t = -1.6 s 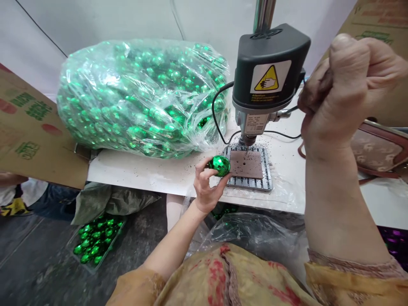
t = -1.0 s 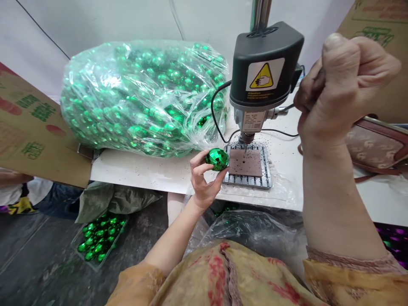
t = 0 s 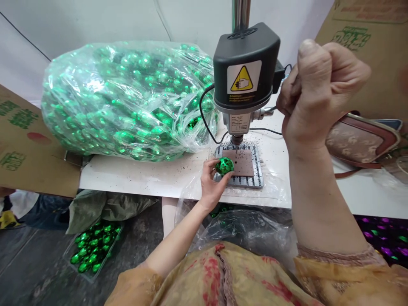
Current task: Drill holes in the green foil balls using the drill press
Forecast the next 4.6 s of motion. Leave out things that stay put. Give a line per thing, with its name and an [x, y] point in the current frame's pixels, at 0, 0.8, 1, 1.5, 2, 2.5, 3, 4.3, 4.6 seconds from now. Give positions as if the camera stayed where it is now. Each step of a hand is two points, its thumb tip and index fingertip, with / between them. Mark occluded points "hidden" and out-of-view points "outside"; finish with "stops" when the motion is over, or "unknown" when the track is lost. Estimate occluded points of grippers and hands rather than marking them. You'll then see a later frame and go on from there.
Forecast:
green foil ball: [225, 167] [235, 155] [233, 155] [233, 155] [234, 156] [236, 158] stops
left hand: [231, 171]/[219, 162] [239, 157]/[231, 149] [236, 154]/[229, 148] [235, 153]/[229, 148] [238, 156]/[231, 148] [242, 163]/[235, 151] stops
right hand: [307, 39]/[302, 92] [311, 34]/[302, 91] [306, 41]/[301, 92] [308, 39]/[304, 91] [305, 35]/[304, 91] [304, 43]/[301, 93] [295, 70]/[301, 117] [291, 74]/[303, 115] [293, 75]/[306, 117]

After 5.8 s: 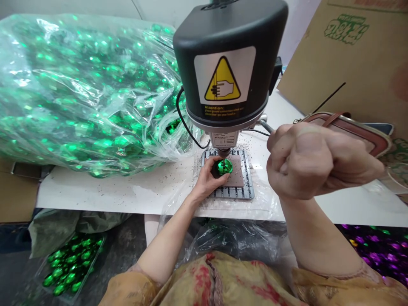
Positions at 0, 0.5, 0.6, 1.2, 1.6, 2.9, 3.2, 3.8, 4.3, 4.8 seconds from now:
green foil ball: [224, 167] [225, 167] [224, 168] [219, 169] [210, 173] [203, 186] [205, 181] [208, 180] [209, 179] [213, 181]
drill press feed lever: [270, 130] [269, 138] [268, 139] [280, 116] [277, 117] [287, 125] [287, 124] [285, 124] [283, 123] [284, 126]
left hand: [229, 174]/[224, 158] [229, 174]/[224, 160] [230, 174]/[224, 159] [226, 173]/[217, 161] [218, 178]/[206, 169] [215, 189]/[199, 180] [193, 173]/[203, 171] [195, 170]/[207, 170] [196, 170]/[209, 170] [200, 174]/[211, 171]
right hand: [297, 139]/[298, 167] [269, 166]/[294, 190] [262, 167]/[289, 189] unknown

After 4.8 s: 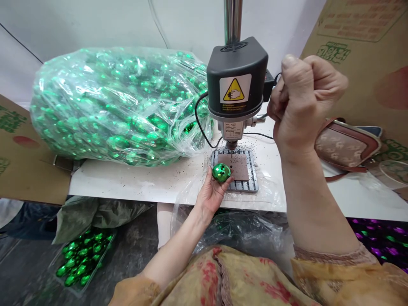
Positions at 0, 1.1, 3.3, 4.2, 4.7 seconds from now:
green foil ball: [221, 173] [212, 160] hidden hidden hidden
left hand: [210, 167]/[220, 164] [206, 154]/[207, 156] unknown
right hand: [291, 53]/[290, 100] [289, 55]/[291, 103] [285, 68]/[284, 111] [285, 68]/[286, 110] [288, 65]/[289, 110]

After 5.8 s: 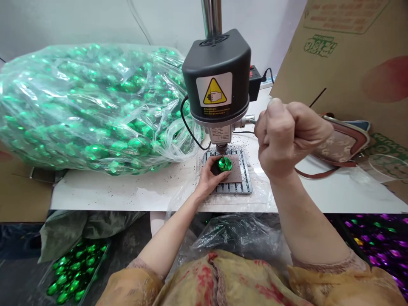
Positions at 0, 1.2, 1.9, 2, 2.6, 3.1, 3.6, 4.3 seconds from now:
green foil ball: [224, 165] [224, 165] [204, 227] [204, 229] hidden hidden hidden hidden
green foil ball: hidden hidden hidden hidden hidden [185, 144] [212, 166] [220, 165]
left hand: [232, 171]/[223, 158] [232, 171]/[223, 158] [210, 235]/[213, 223] [206, 235]/[212, 223] [182, 130]/[185, 126] [190, 150]/[188, 139] [211, 161]/[208, 155] [225, 169]/[221, 157]
right hand: [272, 100]/[281, 140] [259, 138]/[272, 162] [271, 72]/[281, 120] [273, 71]/[280, 118] [271, 80]/[276, 125] [271, 80]/[279, 124] [271, 80]/[278, 123] [273, 79]/[284, 123]

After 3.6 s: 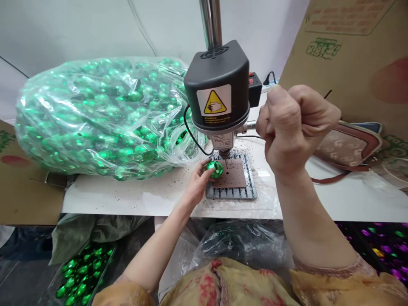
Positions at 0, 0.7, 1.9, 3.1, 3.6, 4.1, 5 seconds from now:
green foil ball: [215, 170] [223, 169] [228, 169] [228, 168] [215, 227] hidden hidden
drill press feed lever: [258, 126] [260, 125] [257, 129] [256, 135] [254, 133] [255, 131] [256, 126]
left hand: [214, 166]/[211, 159] [228, 173]/[225, 161] [234, 175]/[225, 163] [234, 176]/[225, 163] [220, 237]/[216, 228] [225, 242]/[235, 238] [192, 160]/[196, 154]
right hand: [269, 90]/[280, 130] [272, 89]/[286, 130] [272, 123]/[283, 152] [261, 142]/[278, 167] [294, 72]/[289, 123] [272, 90]/[282, 134] [270, 97]/[275, 138]

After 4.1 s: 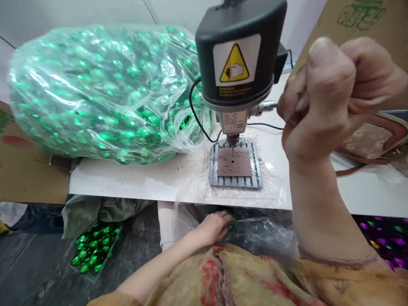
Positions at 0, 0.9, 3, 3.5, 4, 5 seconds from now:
green foil ball: hidden hidden [188, 129] [198, 157] [200, 144] [195, 152]
drill press feed lever: [279, 105] [281, 99] [285, 42] [286, 43] [286, 47] [281, 63]
left hand: [225, 227]/[235, 224] [195, 147]/[200, 140] [194, 138]/[195, 126] [202, 159]/[201, 151] [204, 144]/[201, 139] unknown
right hand: [315, 43]/[317, 106] [309, 56]/[302, 114] outside/[301, 32] outside/[296, 29] outside/[300, 28] outside/[304, 26]

